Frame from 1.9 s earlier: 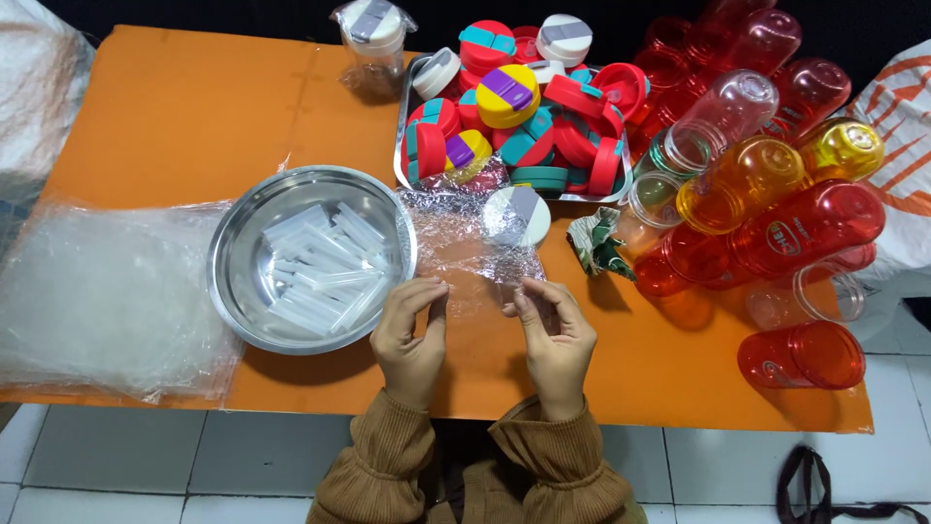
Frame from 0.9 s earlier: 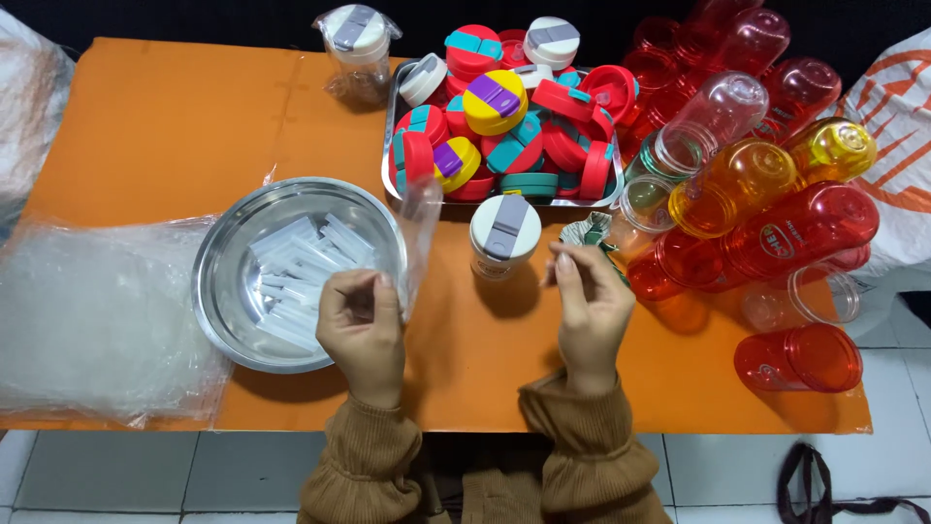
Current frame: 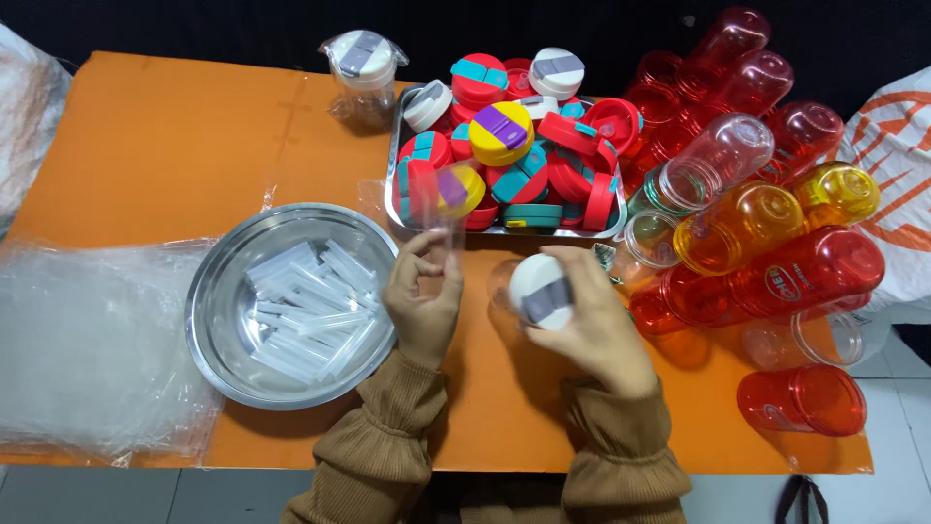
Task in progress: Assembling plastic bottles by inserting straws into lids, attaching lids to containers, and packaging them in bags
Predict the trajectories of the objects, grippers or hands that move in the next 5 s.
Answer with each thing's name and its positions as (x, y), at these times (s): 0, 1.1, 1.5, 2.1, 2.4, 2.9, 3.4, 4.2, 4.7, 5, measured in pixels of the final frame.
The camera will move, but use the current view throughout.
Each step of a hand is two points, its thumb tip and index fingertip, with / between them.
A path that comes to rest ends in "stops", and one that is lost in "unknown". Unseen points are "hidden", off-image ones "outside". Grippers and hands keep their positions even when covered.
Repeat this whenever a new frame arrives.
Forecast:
clear bottle with white and gray lid: (535, 293) (525, 285) (518, 288) (530, 292) (545, 284) (522, 295) (500, 285) (494, 290) (495, 285) (516, 291)
clear plastic bag: (439, 218) (448, 243) (460, 238) (493, 231) (497, 239) (475, 240) (473, 235) (470, 243) (468, 245) (496, 253)
left hand: (452, 257)/(443, 277) (463, 291)/(480, 279) (440, 278)/(450, 250) (476, 288)/(476, 261) (514, 337)/(513, 303) (473, 284)/(489, 263) (484, 281)/(485, 266) (475, 288)/(478, 264) (477, 294)/(476, 277) (494, 304)/(505, 270)
right hand: (527, 335)/(540, 247) (546, 327)/(571, 264) (514, 345)/(567, 266) (509, 341)/(579, 281) (513, 325)/(590, 284) (499, 344)/(575, 287) (488, 344)/(561, 285) (507, 355)/(541, 278) (491, 348)/(567, 280) (512, 348)/(552, 295)

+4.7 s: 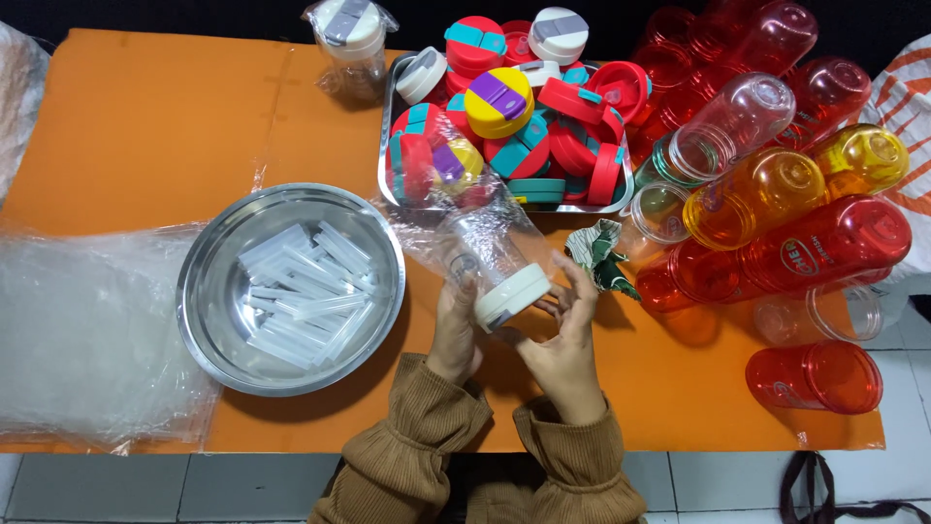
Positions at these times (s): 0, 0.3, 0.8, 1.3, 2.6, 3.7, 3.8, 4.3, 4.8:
clear bottle with white and gray lid: (492, 266) (512, 272) (519, 269) (527, 265) (508, 270) (511, 274) (515, 274) (510, 279) (499, 280)
clear plastic bag: (463, 226) (490, 233) (491, 227) (506, 226) (484, 238) (493, 231) (500, 229) (489, 238) (492, 237)
left hand: (472, 276)/(472, 259) (489, 288)/(501, 250) (536, 336)/(488, 262) (515, 324)/(506, 313) (478, 310)/(477, 309) (464, 302)/(468, 294) (469, 301)/(473, 290) (463, 302)/(464, 301) (464, 300)/(457, 285)
right hand: (487, 332)/(566, 260) (510, 332)/(551, 276) (545, 314)/(574, 277) (543, 311)/(577, 276) (548, 310)/(553, 280) (530, 318)/(568, 296) (531, 316)/(570, 294) (522, 326)/(562, 300) (522, 336)/(555, 311)

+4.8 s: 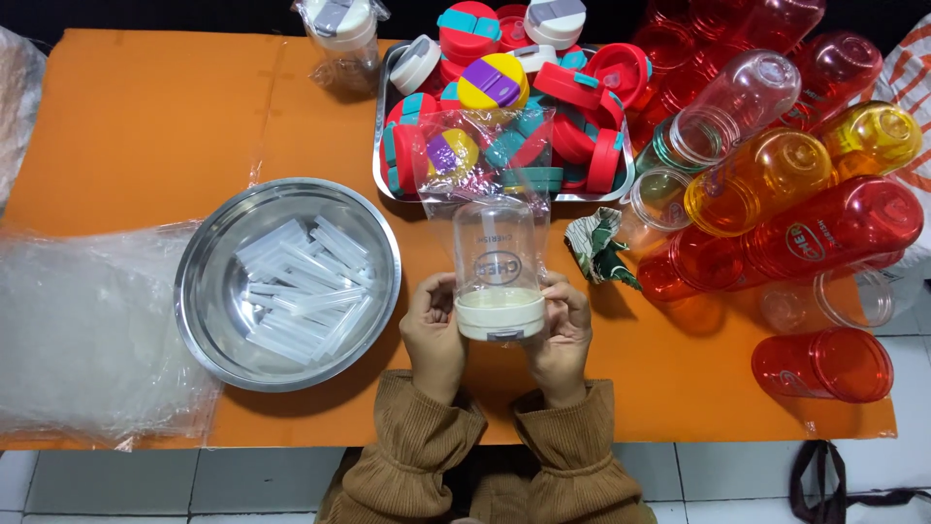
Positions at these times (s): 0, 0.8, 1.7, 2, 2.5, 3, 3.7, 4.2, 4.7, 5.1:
clear bottle with white and gray lid: (496, 271) (494, 264) (498, 273) (500, 271) (485, 247) (487, 248) (504, 262) (502, 266) stops
clear plastic bag: (487, 227) (478, 239) (488, 275) (490, 272) (485, 251) (487, 252) (504, 262) (502, 266) stops
left hand: (461, 291)/(453, 276) (454, 307)/(461, 295) (468, 274)/(476, 315) (470, 273)/(446, 246) (495, 252)/(473, 211) (505, 266)/(464, 204) (469, 249)/(459, 223) (457, 251)/(464, 251) (469, 263)/(456, 254) (458, 254)/(462, 264)
right hand: (519, 326)/(553, 301) (521, 304)/(550, 278) (534, 258)/(527, 259) (551, 253)/(542, 243) (510, 276)/(513, 262) (499, 293)/(508, 278) (480, 305)/(489, 306) (484, 310)/(468, 305) (532, 276)/(555, 254) (545, 258)/(537, 252)

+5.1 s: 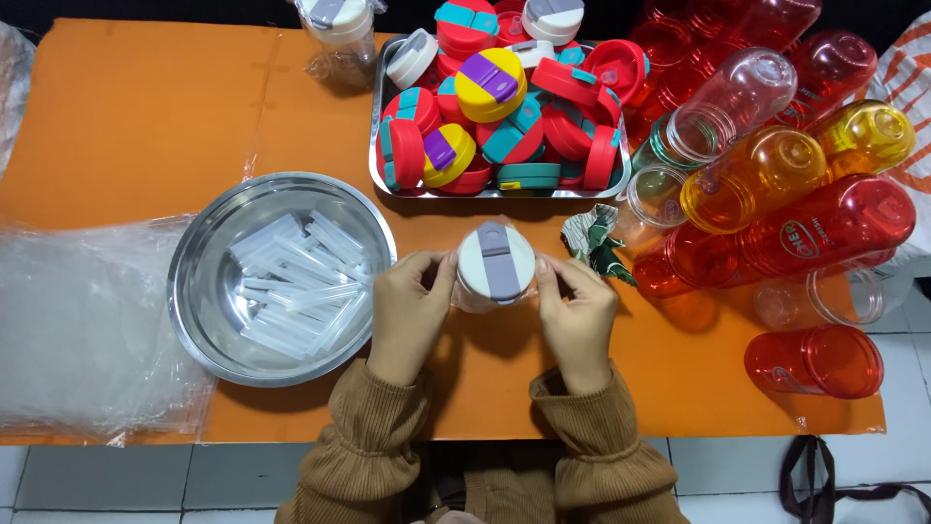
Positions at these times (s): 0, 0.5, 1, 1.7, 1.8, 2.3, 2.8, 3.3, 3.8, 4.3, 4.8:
clear bottle with white and gray lid: (495, 268) (488, 251) (484, 251) (498, 266) (499, 267) (524, 272) (509, 260) (504, 274) stops
clear plastic bag: (495, 269) (495, 243) (495, 242) (505, 256) (505, 258) (521, 276) (509, 263) (504, 277) stops
left hand: (454, 255)/(458, 265) (446, 229)/(455, 231) (442, 223)/(449, 220) (498, 276)/(464, 224) (499, 293)/(471, 235) (466, 299)/(489, 273) (456, 282)/(461, 254) (508, 327)/(464, 227) (510, 332)/(502, 230) (513, 328)/(502, 232) (515, 323)/(495, 229)
right hand: (541, 259)/(533, 253) (555, 220)/(544, 219) (557, 206)/(551, 201) (526, 317)/(548, 294) (502, 345)/(517, 300) (490, 292)/(525, 264) (544, 247)/(533, 258) (535, 285)/(531, 282) (519, 256)/(506, 252) (506, 287)/(515, 260) (496, 280)/(514, 255)

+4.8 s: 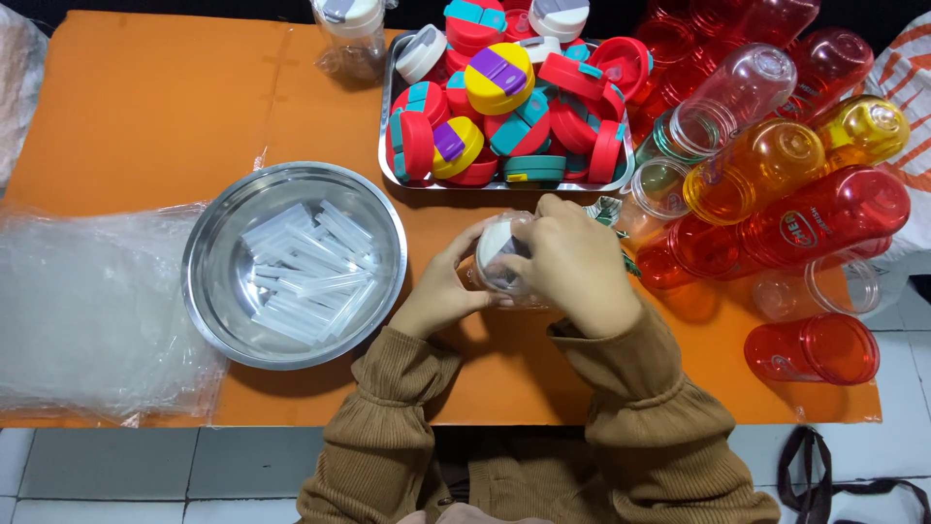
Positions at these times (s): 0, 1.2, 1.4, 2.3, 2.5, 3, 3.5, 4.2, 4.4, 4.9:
clear bottle with white and gray lid: (508, 261) (511, 271) (510, 273) (512, 281) (512, 279) (510, 280) stops
clear plastic bag: (508, 263) (511, 275) (510, 277) (511, 281) stops
left hand: (521, 309)/(502, 218) (475, 237)/(489, 244) (474, 243)/(485, 237) (498, 279)/(487, 271) (500, 260)/(488, 269) (501, 265)/(481, 252) (486, 238)/(466, 238) (482, 237)/(461, 218) (478, 235)/(465, 221) (455, 233)/(455, 230)
right hand: (502, 267)/(520, 243) (567, 260)/(563, 253) (572, 258)/(561, 256) (549, 258)/(539, 259) (548, 252)/(541, 258) (541, 253)/(543, 258) (537, 242)/(542, 250) (561, 252)/(559, 245) (559, 261)/(543, 261) (522, 304)/(545, 260)

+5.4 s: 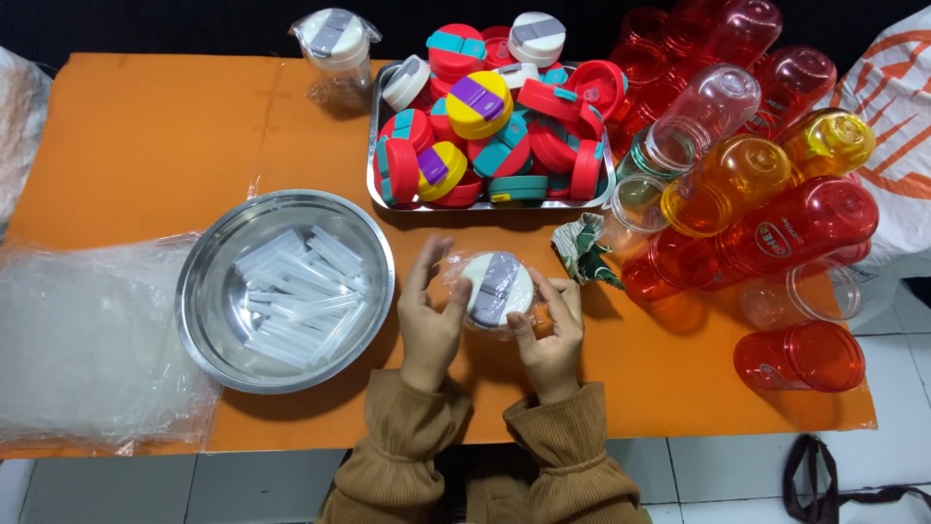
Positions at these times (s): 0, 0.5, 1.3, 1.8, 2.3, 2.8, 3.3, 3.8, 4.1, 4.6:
left hand: (471, 280)/(442, 239) (470, 269)/(473, 278) (457, 262)/(459, 302) (473, 266)/(452, 286) (465, 259)/(450, 286) (456, 267)/(446, 289) (452, 266)/(437, 270) (450, 286)/(474, 293) (451, 294)/(475, 299) (476, 326)/(454, 284)
right hand: (509, 313)/(534, 270) (524, 293)/(522, 279) (507, 294)/(523, 310) (517, 281)/(529, 305) (528, 270)/(533, 303) (538, 268)/(529, 294) (540, 268)/(548, 287) (539, 279)/(539, 277) (545, 291)/(542, 288) (527, 319)/(536, 297)

